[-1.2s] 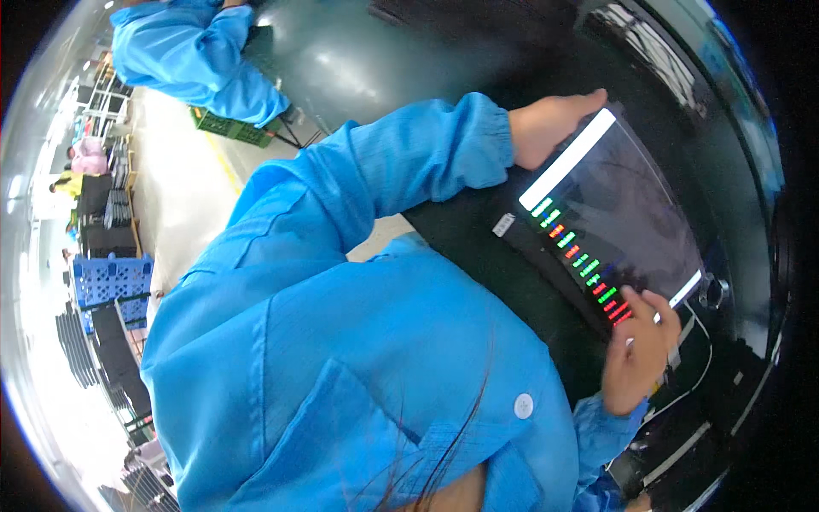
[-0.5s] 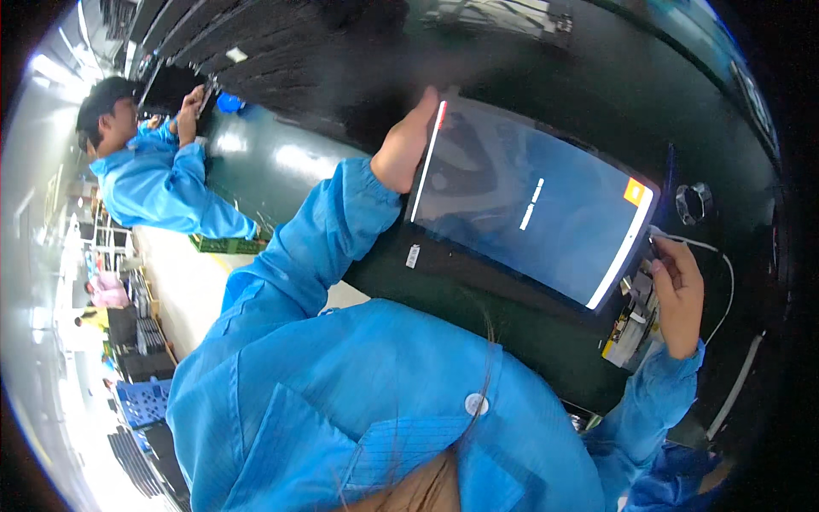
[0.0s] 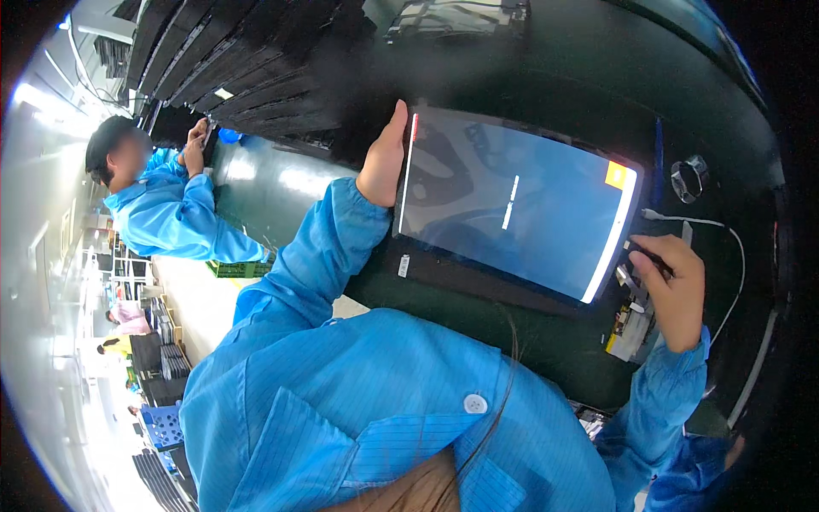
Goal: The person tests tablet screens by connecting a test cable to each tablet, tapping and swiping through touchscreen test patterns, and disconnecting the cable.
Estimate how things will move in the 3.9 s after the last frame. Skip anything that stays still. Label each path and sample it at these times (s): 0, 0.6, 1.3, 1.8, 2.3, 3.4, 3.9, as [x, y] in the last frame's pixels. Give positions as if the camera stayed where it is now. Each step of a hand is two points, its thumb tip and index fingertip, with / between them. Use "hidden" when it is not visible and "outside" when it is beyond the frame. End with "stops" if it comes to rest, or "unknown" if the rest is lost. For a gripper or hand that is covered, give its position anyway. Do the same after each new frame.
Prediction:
short black test cable with plug: [653, 257] [654, 257] [656, 255] [626, 287] [626, 287] [640, 252] [655, 227]
left hand: [395, 106]/[446, 122] [401, 105]/[449, 123] [404, 102]/[447, 121] [415, 102]/[455, 126] [417, 100]/[462, 126] [416, 100]/[458, 129] [405, 107]/[449, 127]

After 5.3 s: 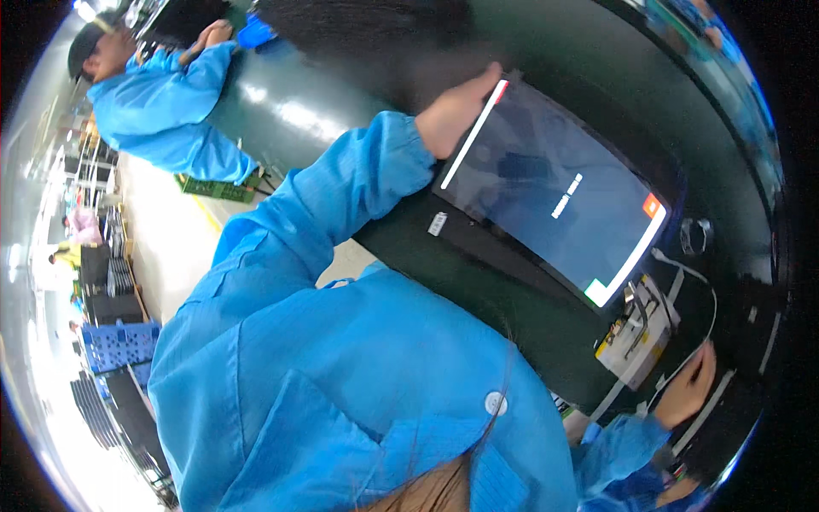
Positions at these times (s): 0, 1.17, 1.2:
right hand: [703, 353]/[709, 342] [651, 282]/[680, 254] [658, 281]/[677, 253]

